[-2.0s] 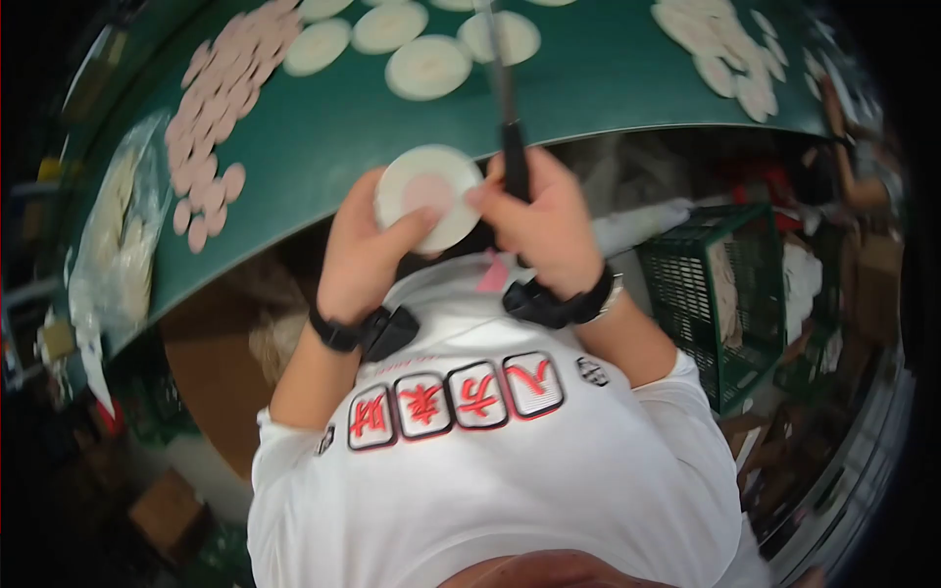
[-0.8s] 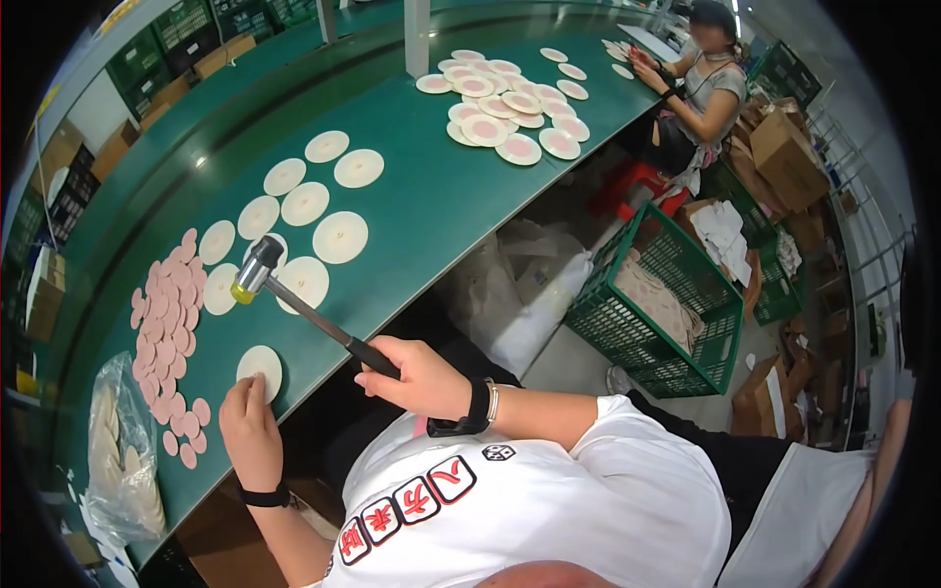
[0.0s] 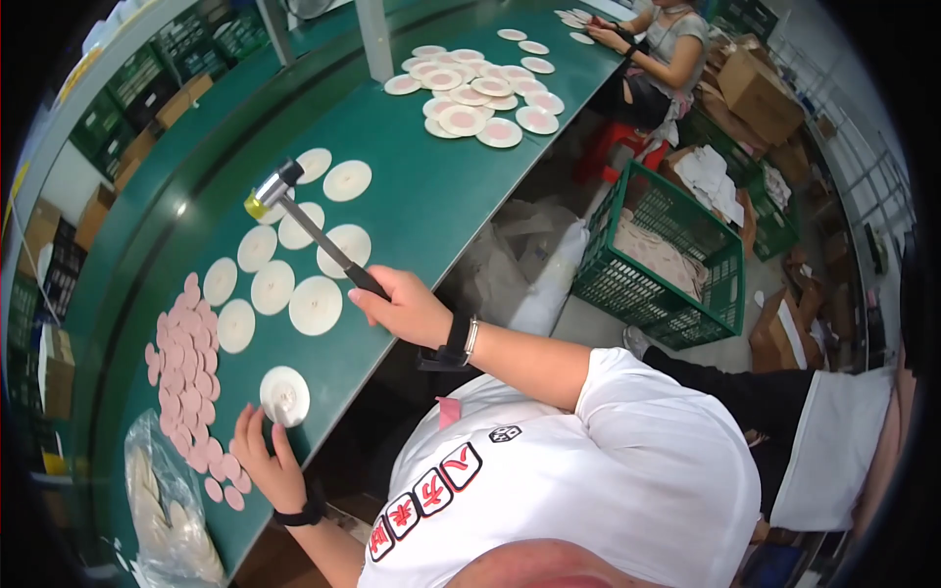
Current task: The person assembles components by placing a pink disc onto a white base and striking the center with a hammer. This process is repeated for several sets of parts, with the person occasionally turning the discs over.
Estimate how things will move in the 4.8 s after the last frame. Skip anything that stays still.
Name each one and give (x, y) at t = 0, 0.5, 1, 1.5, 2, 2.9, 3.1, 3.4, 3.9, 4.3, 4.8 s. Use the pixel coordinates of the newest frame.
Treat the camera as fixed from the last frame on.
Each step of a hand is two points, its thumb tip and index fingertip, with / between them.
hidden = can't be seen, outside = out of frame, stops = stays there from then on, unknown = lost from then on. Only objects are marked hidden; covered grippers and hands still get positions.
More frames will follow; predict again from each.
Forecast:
hammer with black grip and yellow tip: (324, 243) (317, 238) (315, 247) (310, 263) (340, 248) (348, 343) (348, 357) (344, 353) (333, 360) (332, 367) (333, 342)
left hand: (274, 428)/(258, 412) (277, 415)/(259, 412) (285, 405)/(261, 398) (305, 442)/(286, 426) (314, 421)/(287, 412) (311, 419)/(294, 409) (308, 419)/(295, 411) (297, 416)/(291, 413) (301, 419)/(296, 418) stops
right hand: (353, 302)/(364, 310) (349, 296)/(364, 296) (349, 299)/(364, 298) (345, 303)/(354, 304) (368, 297)/(368, 299) (415, 366)/(380, 341) (418, 376)/(377, 355) (415, 379)/(376, 354) (403, 379)/(363, 354) (395, 377)/(361, 355) (401, 372)/(366, 349)

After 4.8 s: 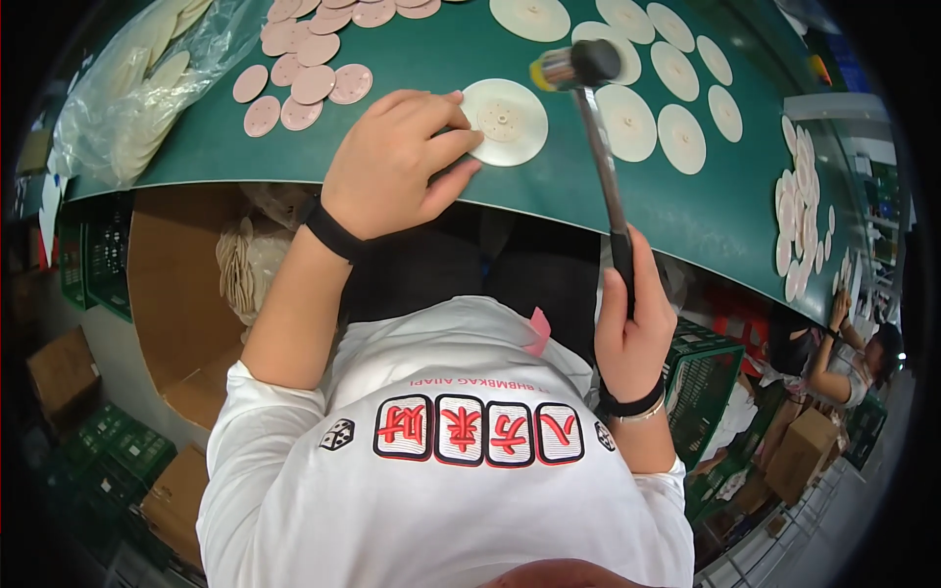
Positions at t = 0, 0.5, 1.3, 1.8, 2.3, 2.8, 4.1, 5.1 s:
hammer with black grip and yellow tip: (606, 169) (570, 205) (620, 176) (666, 170) (677, 182) (806, 269) (749, 173) (598, 184)
white disc with pink center: (503, 122) (498, 122) (495, 158) (541, 255) (560, 269) (772, 212) hidden hidden
white disc with pink center: (529, 15) (529, 15) (529, 15) (529, 15) (529, 15) (529, 15) (517, 12) (511, 152)
left hand: (467, 160)/(473, 144) (466, 160)/(472, 144) (467, 189)/(491, 151) (493, 206)/(498, 204) (519, 222)/(525, 214) (466, 225)/(479, 190) (503, 34)/outside (490, 210)/(503, 162)
right hand: (604, 270)/(622, 222) (602, 308)/(613, 254) (609, 272)/(629, 245) (580, 265)/(599, 252) (599, 267)/(616, 257) (772, 238)/(770, 249) (701, 191)/(703, 196) (612, 277)/(618, 252)

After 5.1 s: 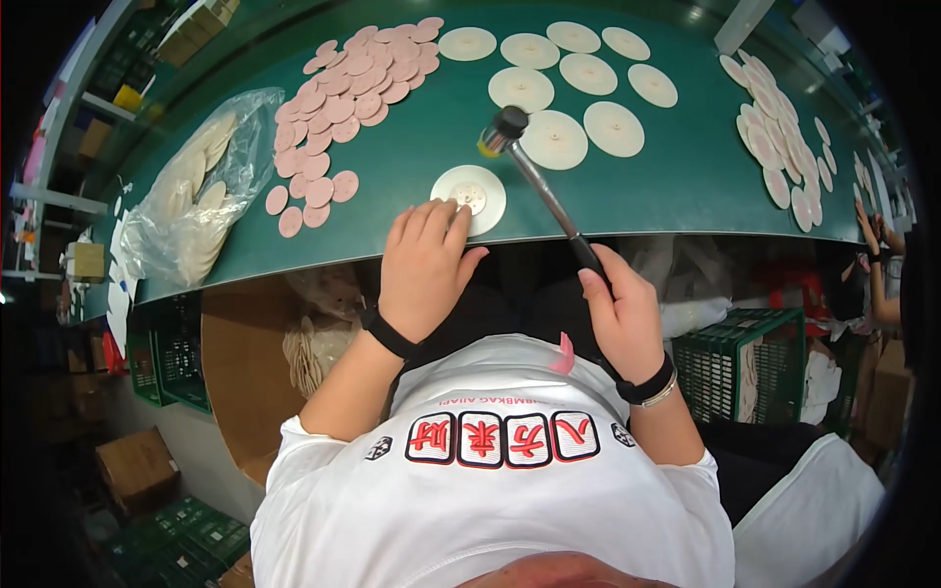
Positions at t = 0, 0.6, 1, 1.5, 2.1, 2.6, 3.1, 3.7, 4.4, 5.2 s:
hammer with black grip and yellow tip: (547, 198) (526, 222) (530, 218) (533, 230) (537, 224) (526, 201) (508, 220) (512, 214) (505, 210) (525, 206)
white disc with pink center: (468, 200) (468, 201) (467, 201) (467, 196) (464, 192) (454, 185) (443, 187) (451, 181) (447, 174) (452, 182)
left hand: (475, 252)/(468, 210) (469, 253)/(468, 209) (468, 253)/(468, 208) (472, 256)/(471, 206) (468, 258)/(454, 191) (476, 255)/(454, 201) (463, 257)/(455, 202) (437, 252)/(444, 202) (429, 222)/(429, 184) (434, 237)/(441, 201)
right hand: (587, 271)/(589, 248) (567, 292)/(574, 257) (574, 283)/(579, 250) (572, 302)/(579, 272) (579, 291)/(585, 262) (566, 280)/(572, 247) (541, 288)/(557, 261) (540, 279)/(556, 258) (529, 278)/(545, 275) (561, 277)/(566, 256)

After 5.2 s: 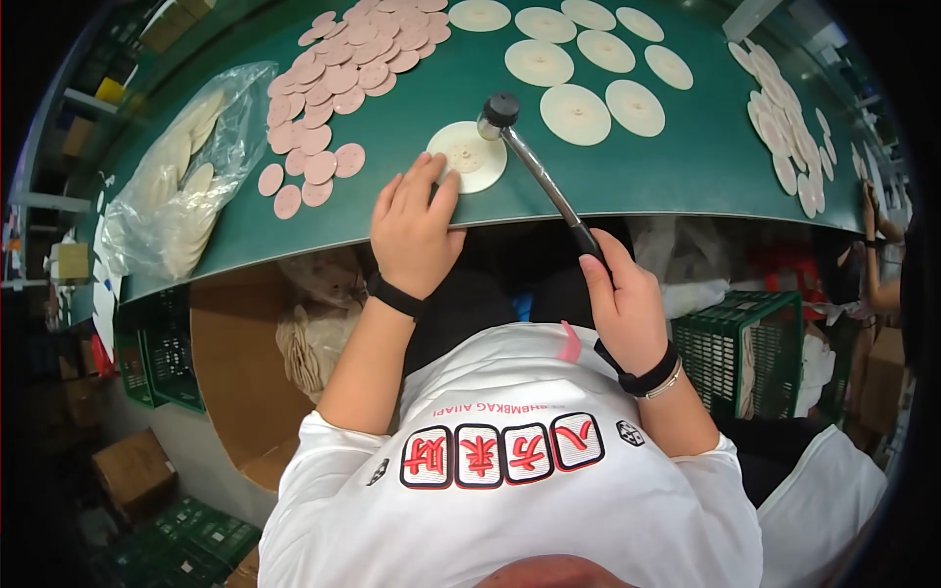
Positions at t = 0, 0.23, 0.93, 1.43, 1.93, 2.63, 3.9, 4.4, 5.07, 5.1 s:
hammer with black grip and yellow tip: (547, 184) (535, 194) (525, 177) (540, 178) (527, 183) (540, 208) (623, 151) (621, 152) (527, 180) (527, 175)
white disc with pink center: (466, 157) (464, 158) (461, 151) (464, 151) (465, 157) (469, 156) (522, 244) (517, 238) (450, 162) (449, 161)
left hand: (444, 216)/(454, 178) (446, 217)/(455, 175) (453, 236)/(465, 188) (450, 233)/(450, 173) (472, 253)/(471, 188) (453, 238)/(452, 177) (455, 223)/(496, 234) (486, 240)/(495, 222) (410, 201)/(435, 168) (413, 203)/(436, 171)
right hand: (586, 259)/(589, 236) (578, 263)/(583, 233) (569, 246)/(579, 219) (579, 253)/(589, 222) (574, 253)/(582, 227) (582, 277)/(590, 245) (565, 245)/(582, 236) (574, 241)/(583, 233) (571, 262)/(575, 237) (572, 263)/(578, 236)

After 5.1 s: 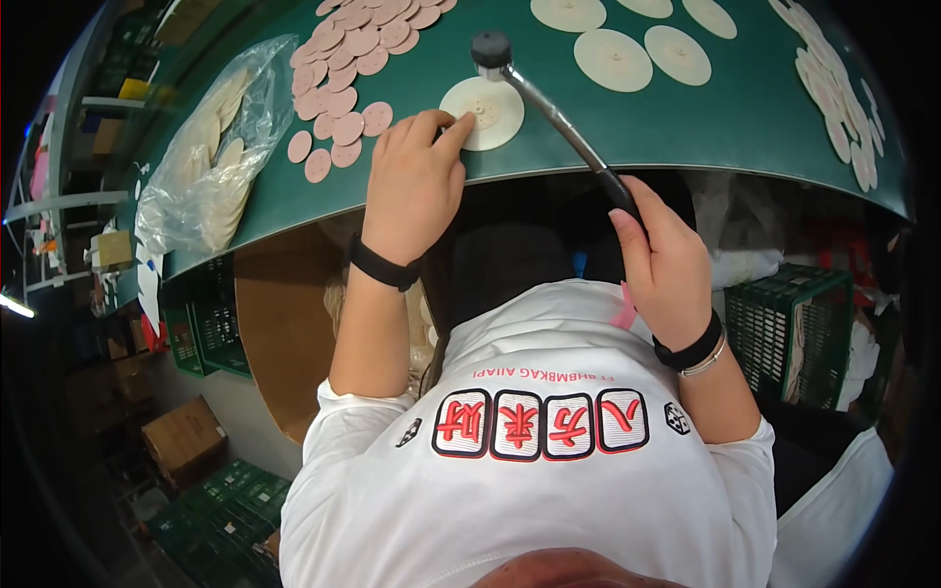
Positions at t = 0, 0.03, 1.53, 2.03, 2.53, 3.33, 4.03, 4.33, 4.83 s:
hammer with black grip and yellow tip: (565, 128) (563, 122) (528, 122) (633, 69) (813, 93) (710, 39) (721, 55) (716, 55) (726, 55)
white disc with pink center: (482, 113) (481, 112) (478, 114) (548, 184) (738, 97) hidden hidden hidden hidden
left hand: (443, 156)/(467, 121) (446, 158)/(467, 123) (474, 170)/(472, 141) (504, 161)/(510, 161) (500, 190)/(496, 140) (371, 116)/(357, 93) (413, 122)/(408, 106) (409, 122)/(405, 108) (419, 123)/(419, 109)
right hand: (616, 215)/(620, 189) (618, 216)/(623, 187) (588, 204)/(593, 180) (601, 193)/(622, 181) (768, 116)/(777, 128) (700, 94)/(700, 113) (698, 102)/(704, 121) (693, 96)/(697, 114) (731, 121)/(732, 110)

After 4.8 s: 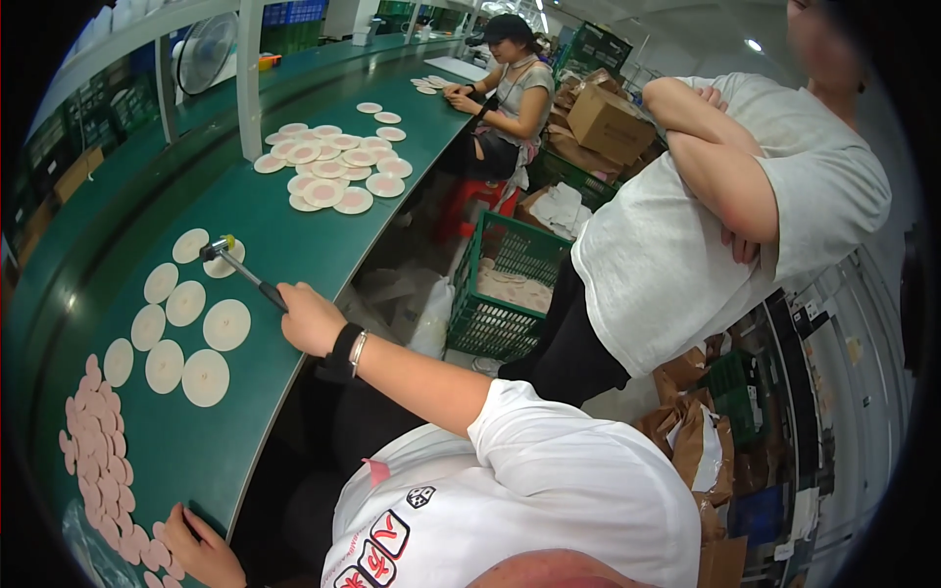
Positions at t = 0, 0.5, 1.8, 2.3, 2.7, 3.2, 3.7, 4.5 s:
white disc: (204, 378) (204, 378) (204, 378) (204, 378) (204, 378) (202, 382) (197, 396) (191, 398)
right hand: (290, 311)/(285, 303) (291, 304)/(279, 287) (694, 269)/(647, 200) (673, 324)/(664, 268) (683, 309)/(667, 245) (296, 302)/(261, 267) (239, 363)/(222, 323) (224, 273)/(217, 254)

